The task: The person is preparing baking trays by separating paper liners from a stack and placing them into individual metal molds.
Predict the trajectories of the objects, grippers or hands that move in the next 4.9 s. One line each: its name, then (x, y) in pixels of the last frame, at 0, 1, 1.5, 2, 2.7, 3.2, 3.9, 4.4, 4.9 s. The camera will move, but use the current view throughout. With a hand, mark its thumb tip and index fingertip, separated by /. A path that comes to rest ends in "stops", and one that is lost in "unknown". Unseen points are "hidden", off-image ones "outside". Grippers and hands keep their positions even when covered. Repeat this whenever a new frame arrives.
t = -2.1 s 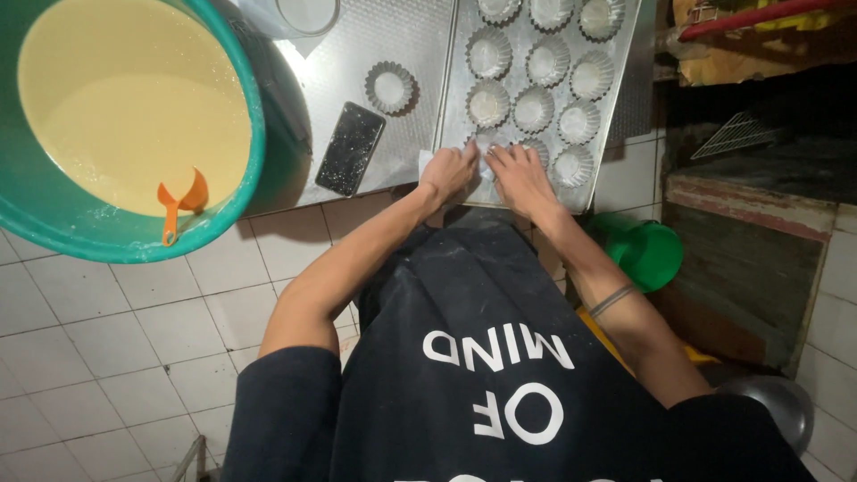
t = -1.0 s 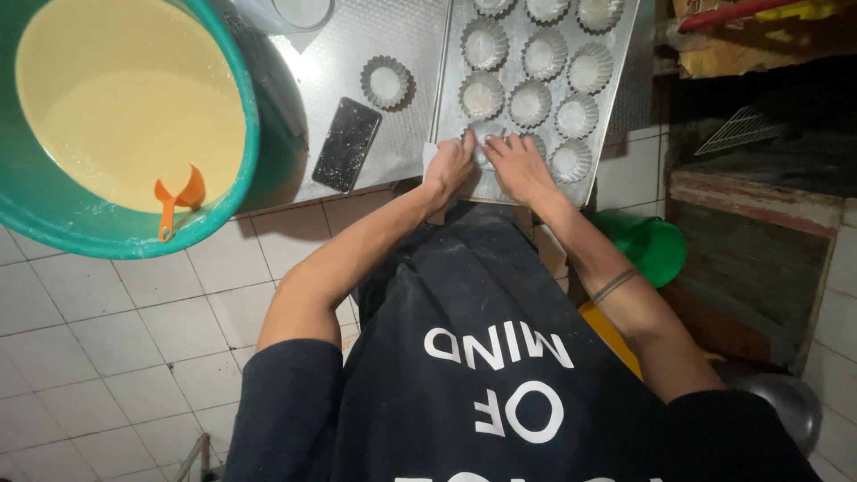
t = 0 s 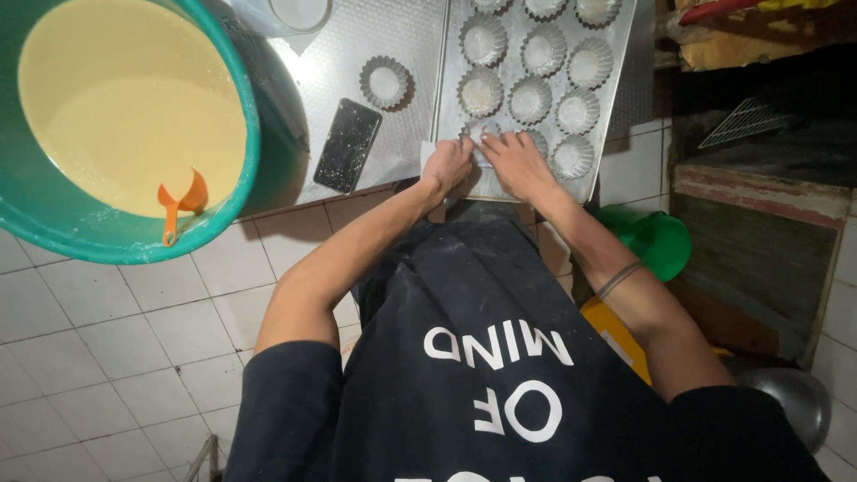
white paper liner: (427, 154) (408, 161) (487, 187) (535, 182) (545, 164) (533, 156) (528, 158) stops
left hand: (459, 162)/(459, 154) (452, 162)/(461, 150) (471, 154)/(474, 140) (516, 174)/(506, 154) (519, 190)/(531, 164) (514, 179)/(520, 157) (520, 171)/(513, 161) (512, 174)/(515, 146) (512, 181)/(513, 163)
right hand: (496, 163)/(480, 146) (500, 160)/(483, 143) (527, 169)/(515, 155) (542, 162)/(547, 144) (560, 138)/(561, 135) (540, 177)/(530, 164) (548, 172)/(535, 166) (548, 171)/(538, 162) (556, 174)/(536, 166)

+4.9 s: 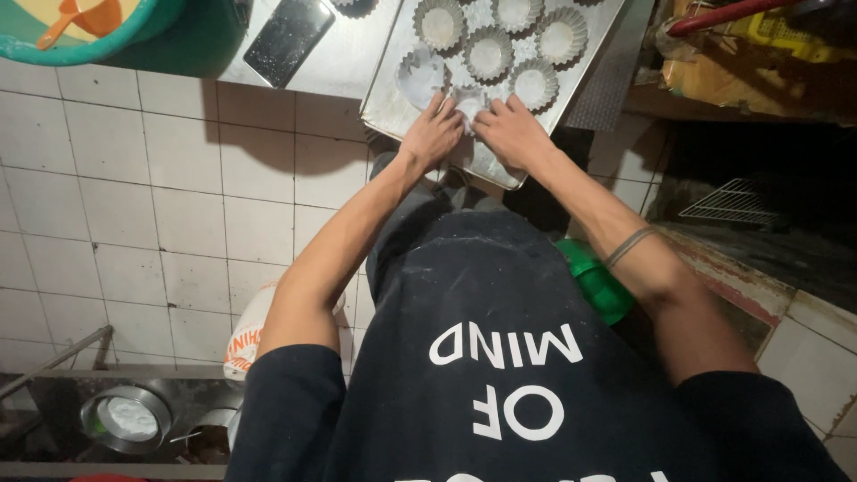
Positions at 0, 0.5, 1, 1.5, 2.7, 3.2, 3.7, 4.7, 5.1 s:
white paper liner: (469, 108) (470, 105) (472, 103) (471, 102) (464, 91) stops
white paper liner: hidden hidden hidden hidden hidden hidden outside (489, 148) (511, 126)
left hand: (454, 138)/(462, 121) (453, 132)/(460, 108) (456, 116)/(467, 90) (462, 117)/(459, 118) outside outside outside (477, 134)/(460, 132) (484, 142)/(498, 113)
right hand: (494, 139)/(475, 122) (489, 129)/(473, 110) (499, 126)/(476, 114) (554, 137)/(540, 113) (427, 38)/(416, 15) (406, 58)/(405, 32) (383, 17)/outside (507, 145)/(529, 128) (526, 130)/(545, 115)

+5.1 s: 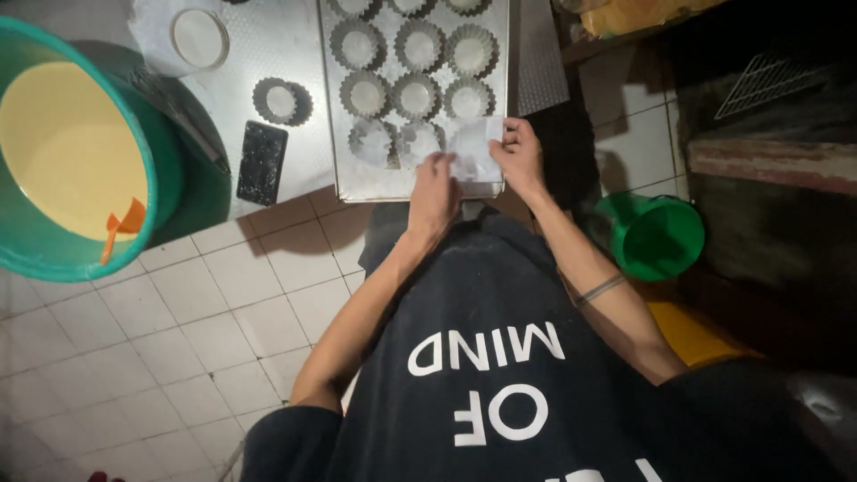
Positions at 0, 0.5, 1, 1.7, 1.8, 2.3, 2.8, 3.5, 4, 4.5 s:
left hand: (453, 179)/(452, 151) (461, 172)/(467, 150) (463, 169)/(464, 156) (461, 166)/(463, 147) (461, 165)/(464, 146) (466, 154)/(465, 133) (466, 155)/(462, 139) (466, 146)/(465, 124) (464, 146)/(465, 126) (466, 149)/(465, 134)
right hand: (492, 143)/(504, 122) (494, 157)/(486, 143) (492, 170)/(483, 157) (489, 165)/(477, 148) (491, 163)/(477, 146) (502, 158)/(484, 143) (505, 162)/(490, 152) (499, 155)/(487, 145) (521, 163)/(496, 143) (519, 151)/(498, 132)

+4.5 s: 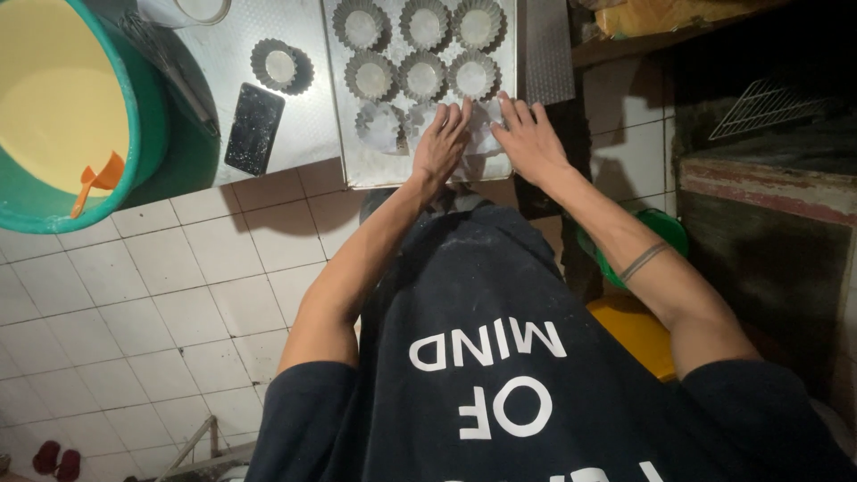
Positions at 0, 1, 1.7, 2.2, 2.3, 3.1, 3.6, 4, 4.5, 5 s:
white paper liner: hidden hidden hidden outside outside (269, 135) (442, 83) (444, 85) (431, 60) (367, 81)
left hand: (461, 139)/(461, 124) (318, 151)/(310, 123) outside outside outside (237, 129)/(257, 128) (370, 144)/(330, 98) (395, 158)/(353, 104) (361, 121)/(360, 90) (334, 87)/(328, 77)
right hand: (514, 146)/(494, 125) (483, 145)/(464, 117) (319, 112)/(306, 86) (303, 109)/(293, 82) (296, 104)/(282, 75) (283, 148)/(298, 85) (453, 81)/(463, 77) (460, 80)/(469, 62) (452, 58)/(448, 39) (384, 77)/(382, 61)

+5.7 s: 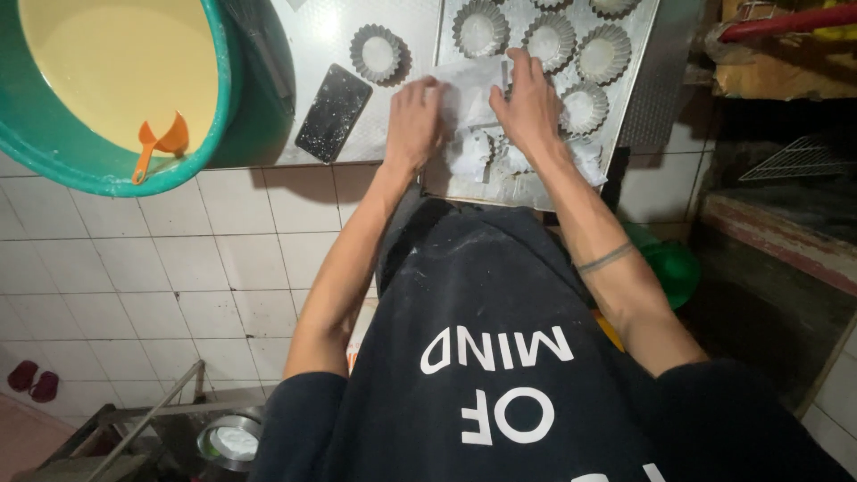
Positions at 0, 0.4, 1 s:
left hand: (430, 111)/(443, 84) (434, 122)/(463, 98) (434, 124)/(469, 98)
right hand: (497, 88)/(510, 53) (498, 125)/(476, 99) (499, 127)/(484, 108)

